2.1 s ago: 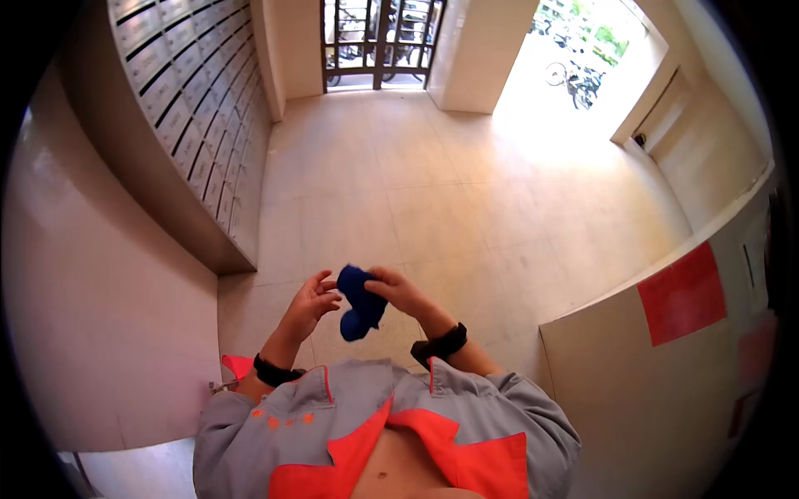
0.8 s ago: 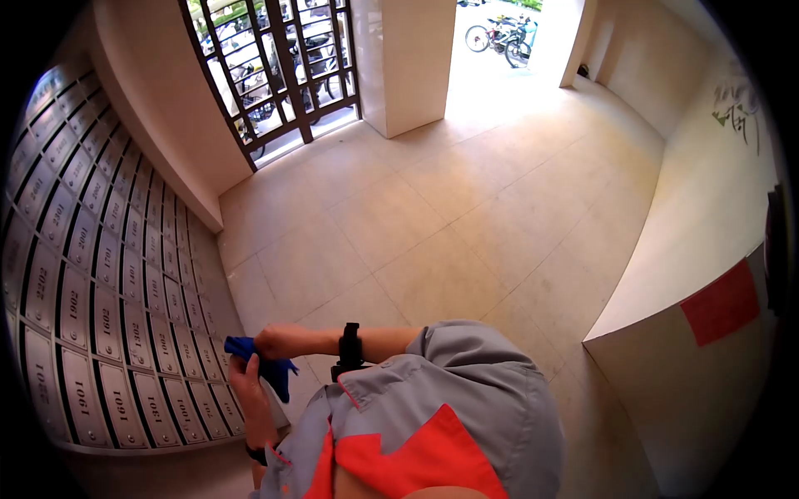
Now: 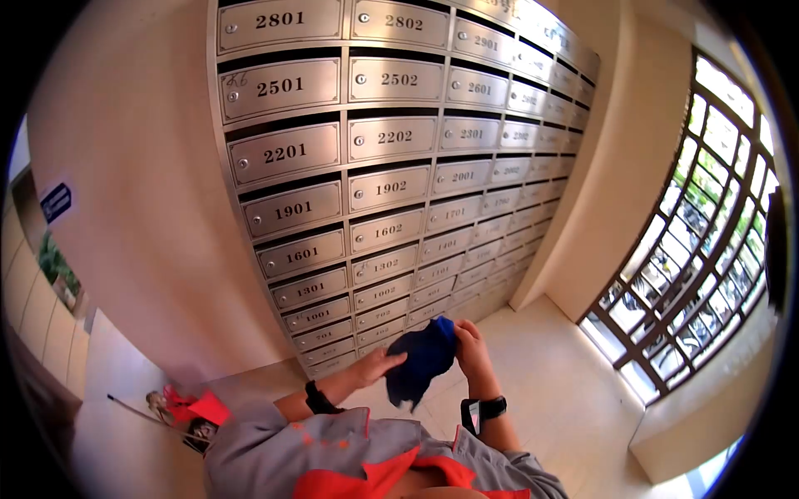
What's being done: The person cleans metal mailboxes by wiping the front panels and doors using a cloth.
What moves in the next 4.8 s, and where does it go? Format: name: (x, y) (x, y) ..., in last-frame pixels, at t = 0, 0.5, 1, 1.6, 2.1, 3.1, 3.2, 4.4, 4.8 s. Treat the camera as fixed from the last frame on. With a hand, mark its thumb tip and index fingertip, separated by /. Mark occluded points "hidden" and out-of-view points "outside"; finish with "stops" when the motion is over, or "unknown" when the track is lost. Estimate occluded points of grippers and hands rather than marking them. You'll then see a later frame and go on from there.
blue cleaning cloth: (422, 358) (292, 126) (230, 25) (337, 14) (394, 19) (496, 42) (497, 44) (549, 67) (568, 77)
left hand: (403, 355)/(414, 355) (286, 107)/(298, 101) (244, 14)/(232, 3) (370, 3)/(359, 4) (419, 11)/(409, 7) (512, 42)/(505, 40) (513, 49)/(507, 44) (560, 72)/(557, 67) (579, 79)/(575, 74)
right hand: (456, 325)/(451, 326) (522, 327)/(519, 327) (496, 278)/(493, 279) (471, 262)/(468, 263) (507, 262)/(504, 263) (561, 272)/(558, 272) (564, 273)/(561, 274) (571, 230)/(569, 230) (579, 226)/(577, 226)

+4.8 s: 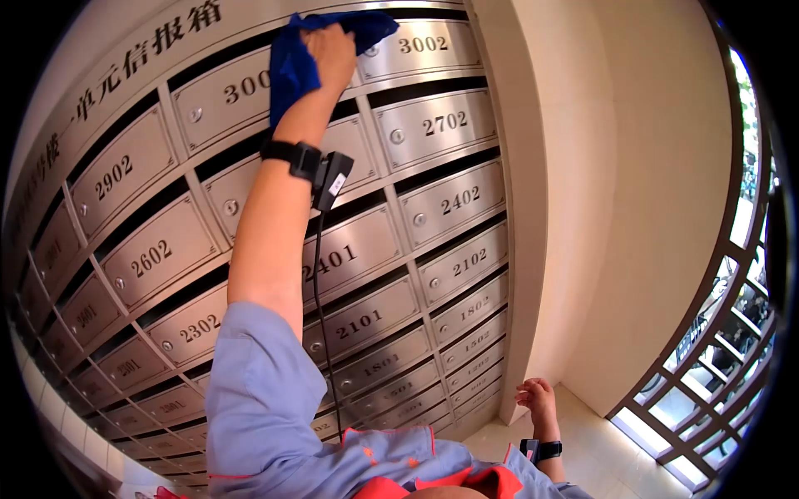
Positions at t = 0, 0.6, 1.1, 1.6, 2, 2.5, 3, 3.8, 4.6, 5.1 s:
blue cleaning cloth: (318, 54) (401, 38) (452, 65) (469, 108) (412, 121) (320, 150) (204, 224) (102, 306) (71, 350) (59, 355)
left hand: (354, 31)/(336, 27) (439, 34)/(421, 29) (481, 70)/(475, 46) (504, 107)/(496, 91) (452, 130)/(442, 92) (356, 147)/(337, 113) (234, 212)/(206, 189) (117, 288)/(96, 274) (69, 328)/(57, 323) (52, 337)/(43, 333)
right hand: (531, 382)/(528, 382) (568, 353)/(564, 355) (574, 357)/(570, 359) (567, 350)/(563, 353) (552, 348)/(548, 349) (532, 350)/(528, 351) (510, 363)/(506, 365) (452, 401)/(449, 403) (441, 448)/(439, 449) outside

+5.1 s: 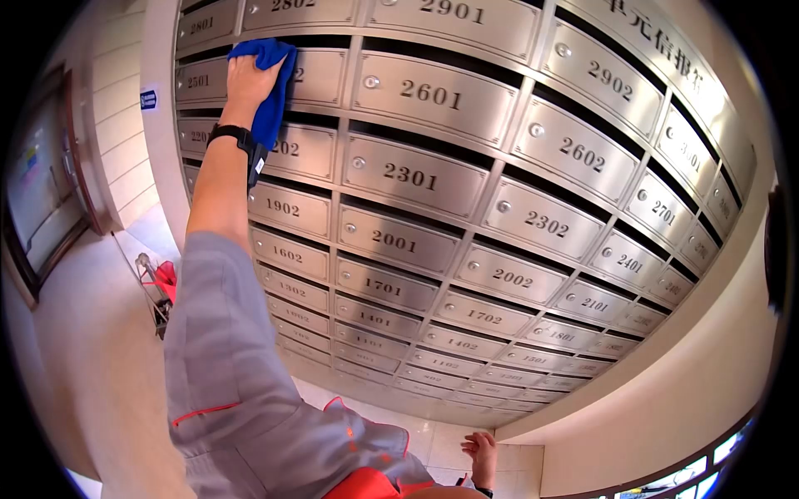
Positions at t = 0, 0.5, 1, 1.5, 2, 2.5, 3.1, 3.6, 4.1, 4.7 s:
blue cleaning cloth: (270, 81) (222, 88) (178, 91) (178, 142) (224, 145) (237, 145) (330, 160) (436, 179) (528, 208) (588, 248)
left hand: (285, 57)/(267, 43) (235, 65)/(229, 54) (185, 68)/(174, 66) (187, 120)/(181, 111) (238, 129)/(221, 110) (266, 141)/(255, 119) (359, 177)/(357, 148) (469, 196)/(470, 178) (544, 223)/(562, 198) (596, 255)/(614, 243)
right hand: (480, 435)/(476, 435) (413, 399)/(409, 398) (398, 396)/(394, 395) (396, 390)/(394, 389) (389, 390)/(386, 390) (390, 402)/(387, 402) (410, 419)/(407, 419) (436, 433)/(432, 432) (480, 468)/(476, 467) (511, 498)/(507, 497)

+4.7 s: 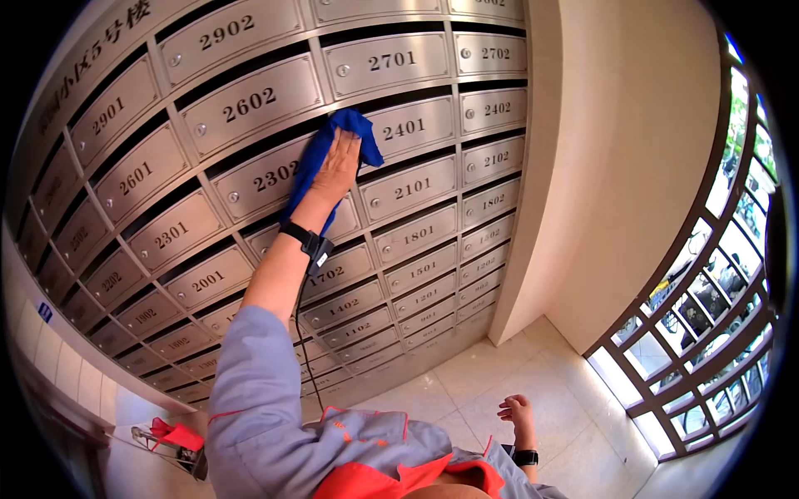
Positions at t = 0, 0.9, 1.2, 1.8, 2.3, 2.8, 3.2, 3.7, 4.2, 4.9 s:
blue cleaning cloth: (337, 155) (468, 116) (499, 108) (511, 129) (495, 162) (435, 184) (377, 208) (281, 251) (243, 270) (198, 301)
left hand: (354, 152)/(357, 129) (483, 118)/(488, 99) (516, 105)/(519, 89) (523, 137)/(525, 119) (504, 162)/(505, 139) (441, 184)/(441, 164) (385, 210)/(378, 190) (278, 239)/(261, 223) (238, 258)/(221, 244) (185, 273)/(171, 273)
right hand: (509, 399)/(505, 401) (569, 332)/(567, 334) (574, 313)/(572, 316) (593, 287)/(590, 290) (580, 281)/(578, 284) (565, 279)/(562, 282) (546, 283)/(544, 287) (517, 293)/(514, 296) (516, 303)/(514, 305) (492, 371)/(489, 373)

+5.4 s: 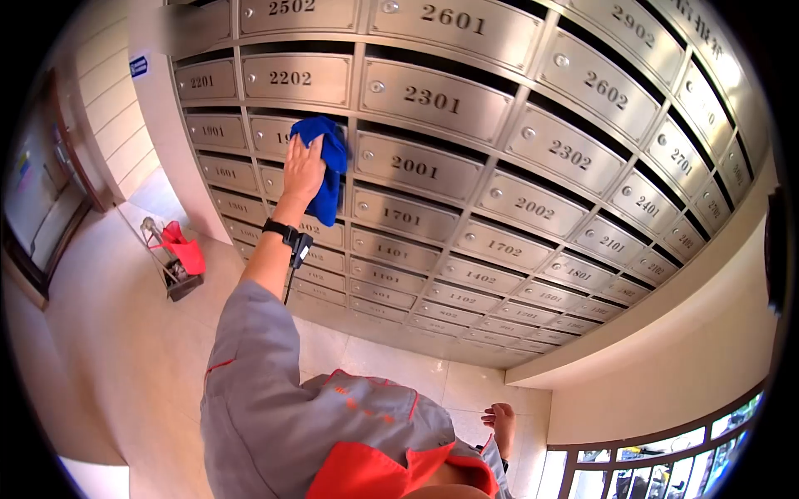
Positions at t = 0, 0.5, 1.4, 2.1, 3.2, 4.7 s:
blue cleaning cloth: (323, 162) (263, 144) (204, 144) (212, 174) (276, 185) (452, 243)
left hand: (318, 156)/(320, 129) (261, 130)/(262, 108) (198, 118)/(193, 109) (210, 169)/(204, 157) (294, 183)/(295, 166) (456, 250)/(470, 232)
right hand: (496, 406)/(492, 407) (427, 360)/(426, 361) (432, 371)/(432, 374) (428, 374)/(428, 376) (420, 381)/(420, 385) (487, 395)/(484, 397)

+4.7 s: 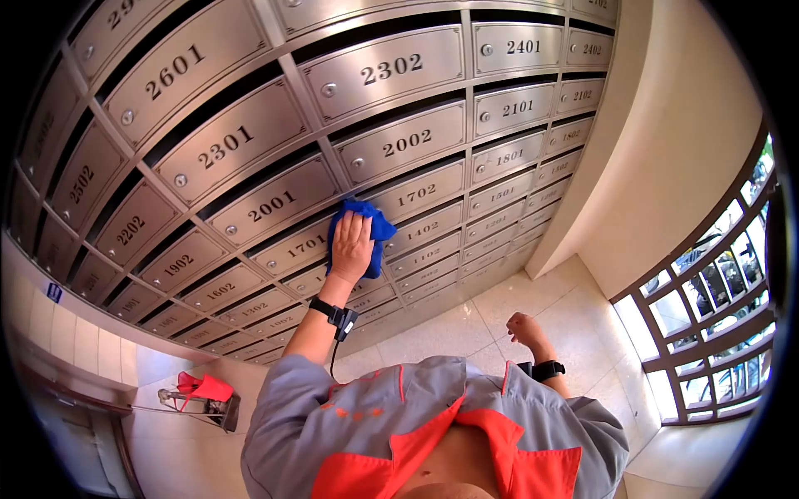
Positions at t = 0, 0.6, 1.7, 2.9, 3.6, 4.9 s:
blue cleaning cloth: (362, 233) (468, 190) (504, 227) (551, 144) (594, 132) (560, 174)
left hand: (372, 235)/(368, 212) (469, 176)/(466, 154) (499, 230)/(492, 218) (549, 144)/(544, 129) (591, 129)/(589, 125) (555, 174)/(553, 165)
right hand: (510, 325)/(509, 327) (541, 316)/(540, 319) (512, 219)/(506, 200) (603, 215)/(596, 214) (607, 223)/(601, 221) (605, 228)/(599, 227)

